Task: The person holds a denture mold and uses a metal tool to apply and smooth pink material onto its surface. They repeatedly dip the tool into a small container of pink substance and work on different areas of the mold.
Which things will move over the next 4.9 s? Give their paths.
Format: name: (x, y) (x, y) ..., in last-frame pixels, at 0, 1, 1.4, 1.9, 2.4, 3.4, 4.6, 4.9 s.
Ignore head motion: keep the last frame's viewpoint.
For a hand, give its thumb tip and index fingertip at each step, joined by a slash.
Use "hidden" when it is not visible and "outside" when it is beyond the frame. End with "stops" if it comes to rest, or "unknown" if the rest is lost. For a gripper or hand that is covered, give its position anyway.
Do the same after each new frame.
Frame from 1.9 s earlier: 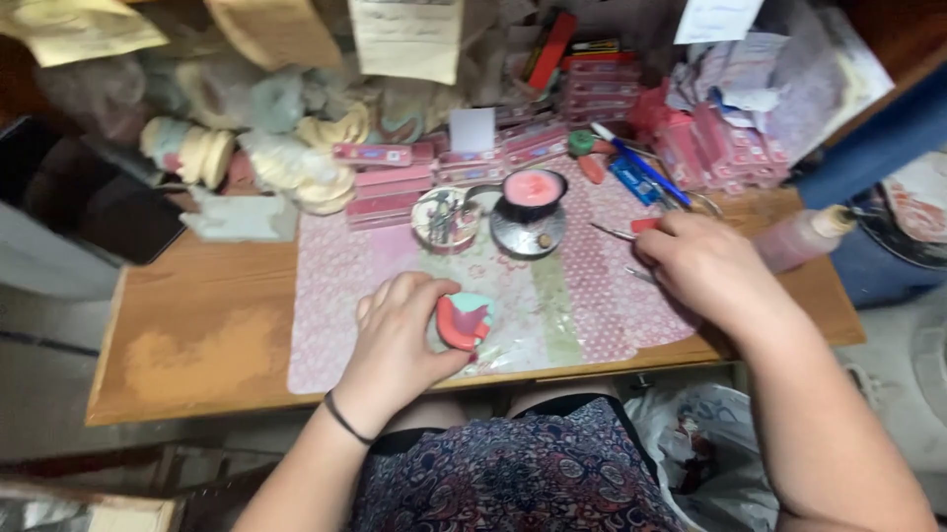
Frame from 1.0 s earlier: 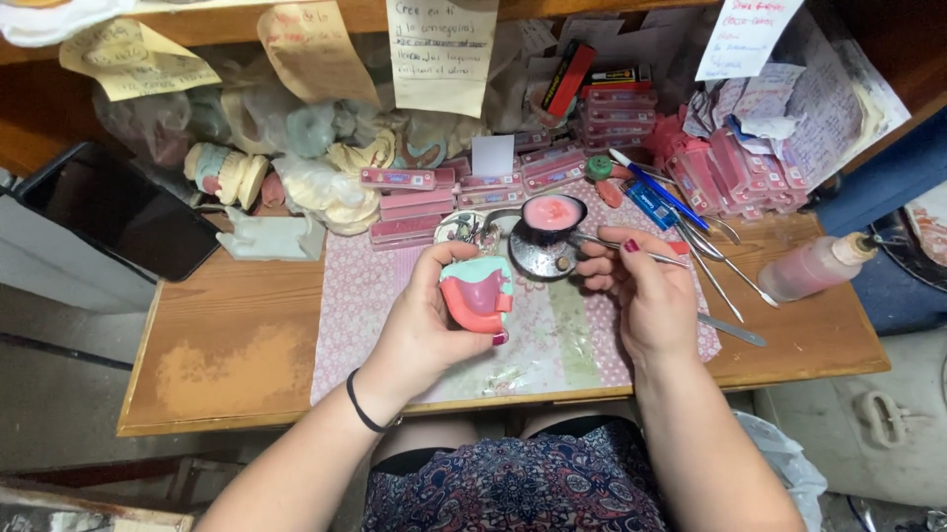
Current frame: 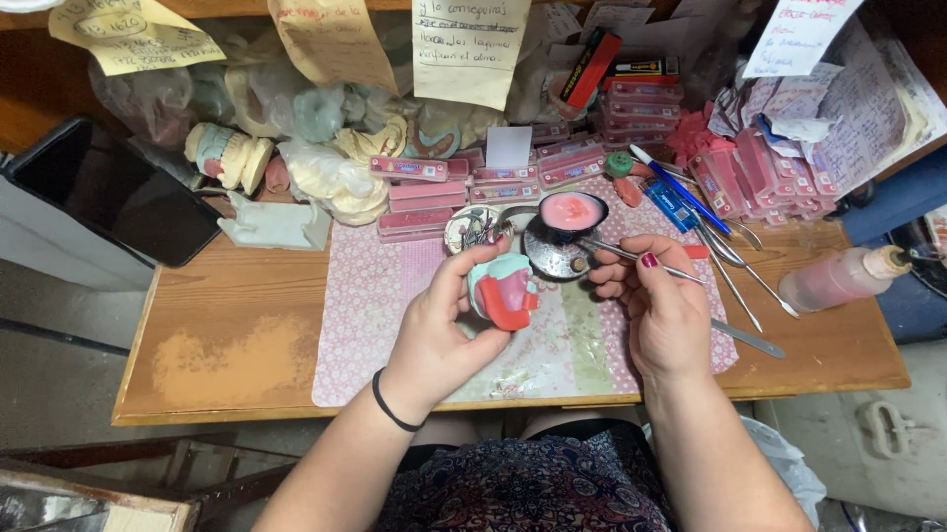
left hand: (507, 334)/(497, 250) (505, 331)/(503, 251) (497, 331)/(487, 260) (501, 332)/(482, 250) (508, 335)/(491, 245) (495, 337)/(485, 243) (482, 324)/(477, 236) (490, 327)/(480, 241)

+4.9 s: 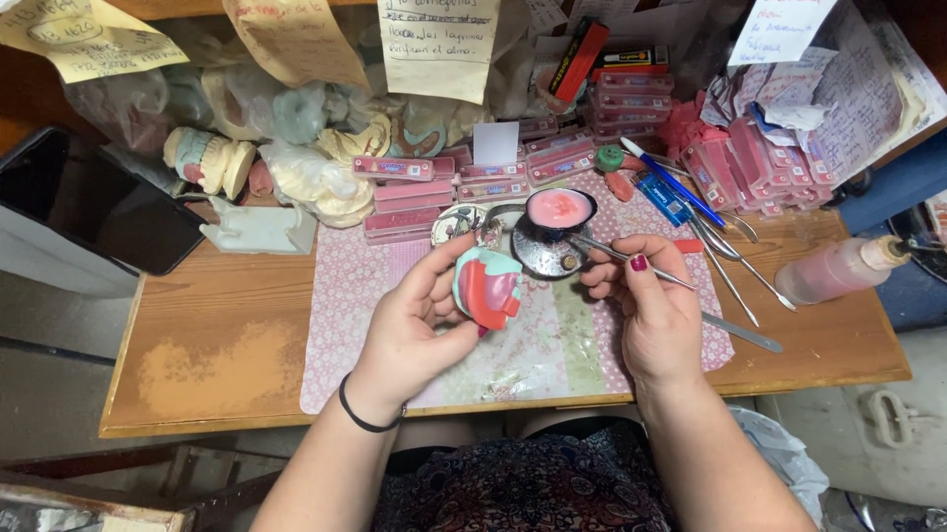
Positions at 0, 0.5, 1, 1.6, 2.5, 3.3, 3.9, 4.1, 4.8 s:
metal wax spatula: (629, 259) (606, 327) (587, 331) (587, 328) (589, 320) (624, 258) (629, 261) (629, 261) (589, 322)
right hand: (637, 257)/(621, 244) (613, 342)/(587, 329) (591, 338)/(566, 328) (589, 333)/(563, 326) (587, 326)/(562, 320) (630, 255)/(609, 240) (635, 258)/(614, 241) (633, 260)/(614, 243) (582, 327)/(565, 321)

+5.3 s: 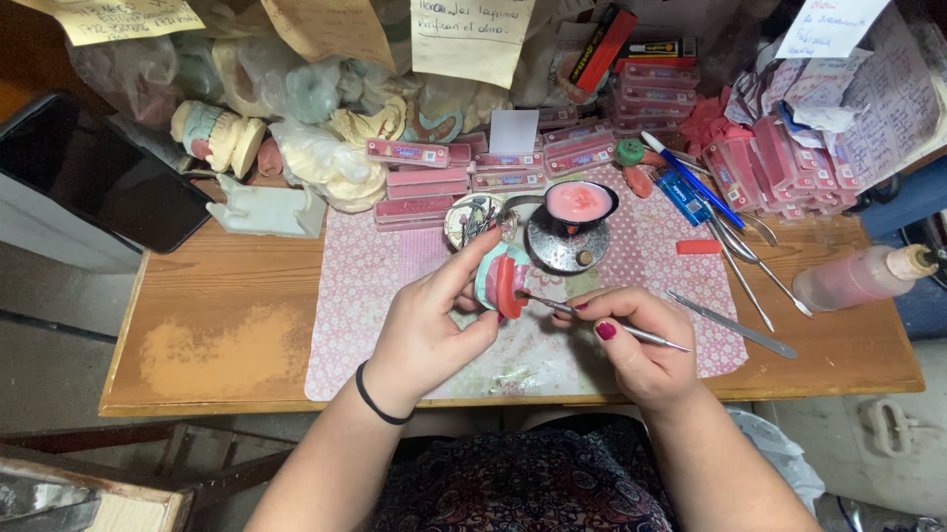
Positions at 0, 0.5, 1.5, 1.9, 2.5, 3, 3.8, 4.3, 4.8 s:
metal wax spatula: (601, 321) (605, 315) (608, 320) (611, 320) (604, 318) (605, 325) (605, 322) (604, 314) (667, 245)
right hand: (594, 323)/(576, 319) (598, 320)/(580, 315) (600, 323)/(583, 319) (605, 325)/(587, 320) (596, 322)/(581, 315) (600, 329)/(583, 319) (600, 326)/(583, 317) (595, 321)/(578, 310) (665, 251)/(654, 236)

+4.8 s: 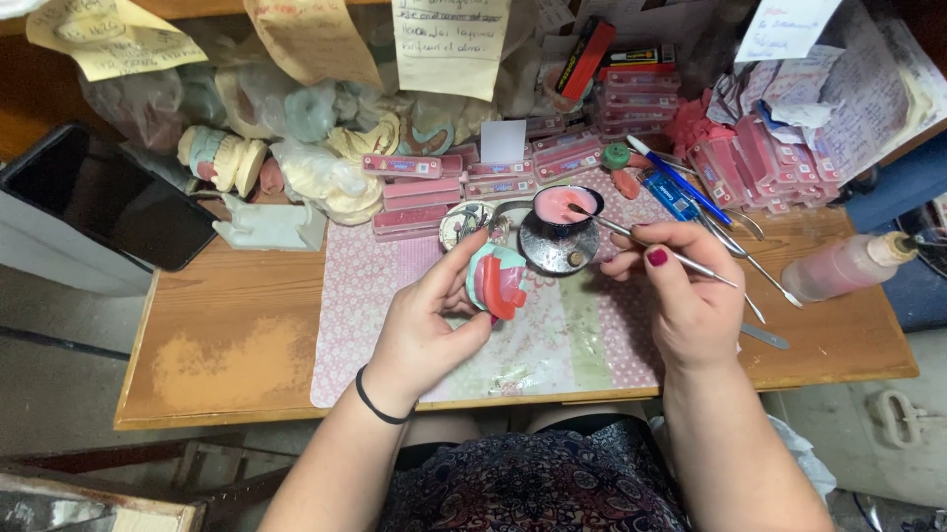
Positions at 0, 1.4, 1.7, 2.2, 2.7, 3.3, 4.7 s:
teal denture mold with red wax rim: (497, 281) (517, 308) (514, 294) (512, 293) (514, 293) (514, 291) (521, 310)
metal wax spatula: (653, 245) (590, 295) (631, 340) (613, 344) (667, 256) (621, 299) (665, 237)
left hand: (476, 319)/(471, 240) (526, 344)/(510, 267) (514, 329)/(509, 256) (510, 326)/(512, 248) (510, 328)/(510, 250) (527, 339)/(503, 261) (527, 335)/(526, 285)
right hand: (651, 251)/(640, 237) (530, 344)/(570, 309) (615, 358)/(606, 316) (598, 351)/(585, 335) (661, 253)/(654, 241) (558, 340)/(586, 305) (679, 233)/(658, 227)

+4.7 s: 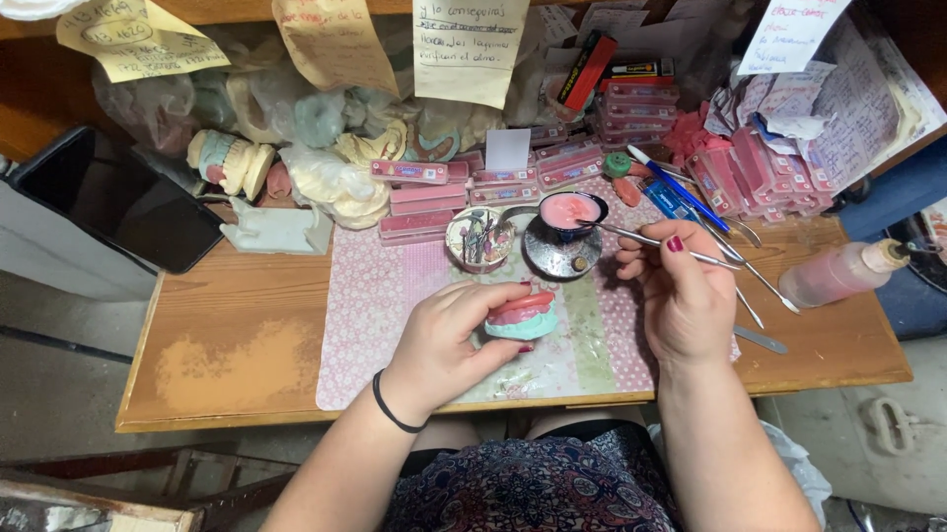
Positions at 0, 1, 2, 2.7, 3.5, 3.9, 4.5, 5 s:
metal wax spatula: (658, 244) (646, 250) (655, 246) (658, 263) (625, 306) (662, 268) (658, 245) (621, 309)
right hand: (672, 240)/(652, 235) (655, 248)/(636, 239) (673, 246)/(658, 241) (683, 261)/(662, 255) (639, 309)/(628, 304) (672, 270)/(659, 264) (680, 241)/(664, 239) (640, 315)/(626, 311)

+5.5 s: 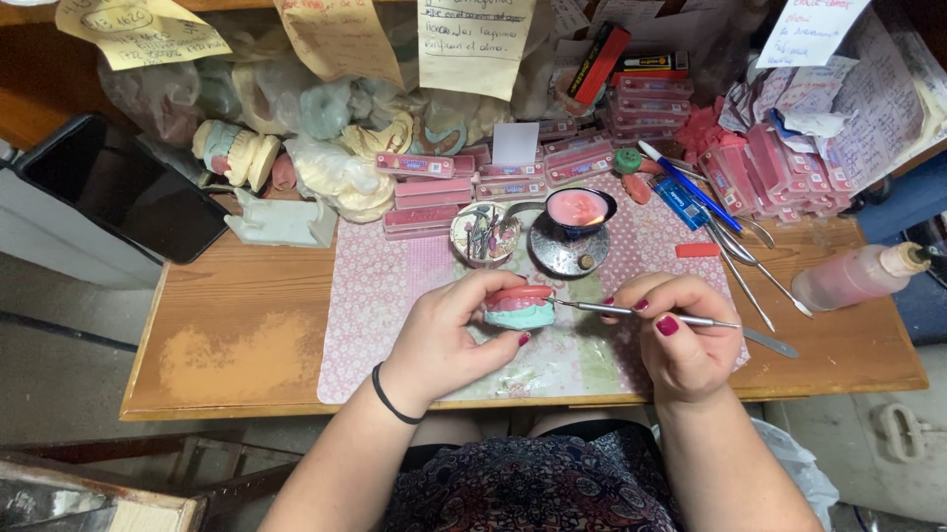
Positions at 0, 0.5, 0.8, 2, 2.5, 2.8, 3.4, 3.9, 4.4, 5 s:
metal wax spatula: (642, 312) (646, 314) (645, 311) (669, 241) (639, 291) (629, 301) (625, 298) (645, 289) (672, 239) (641, 280)
right hand: (658, 322)/(643, 317) (665, 324)/(649, 318) (665, 322)/(648, 317) (692, 234)/(668, 231) (657, 290)/(632, 287) (643, 306)/(623, 300) (648, 294)/(627, 293) (672, 280)/(651, 282) (700, 231)/(673, 230) (673, 274)/(642, 273)

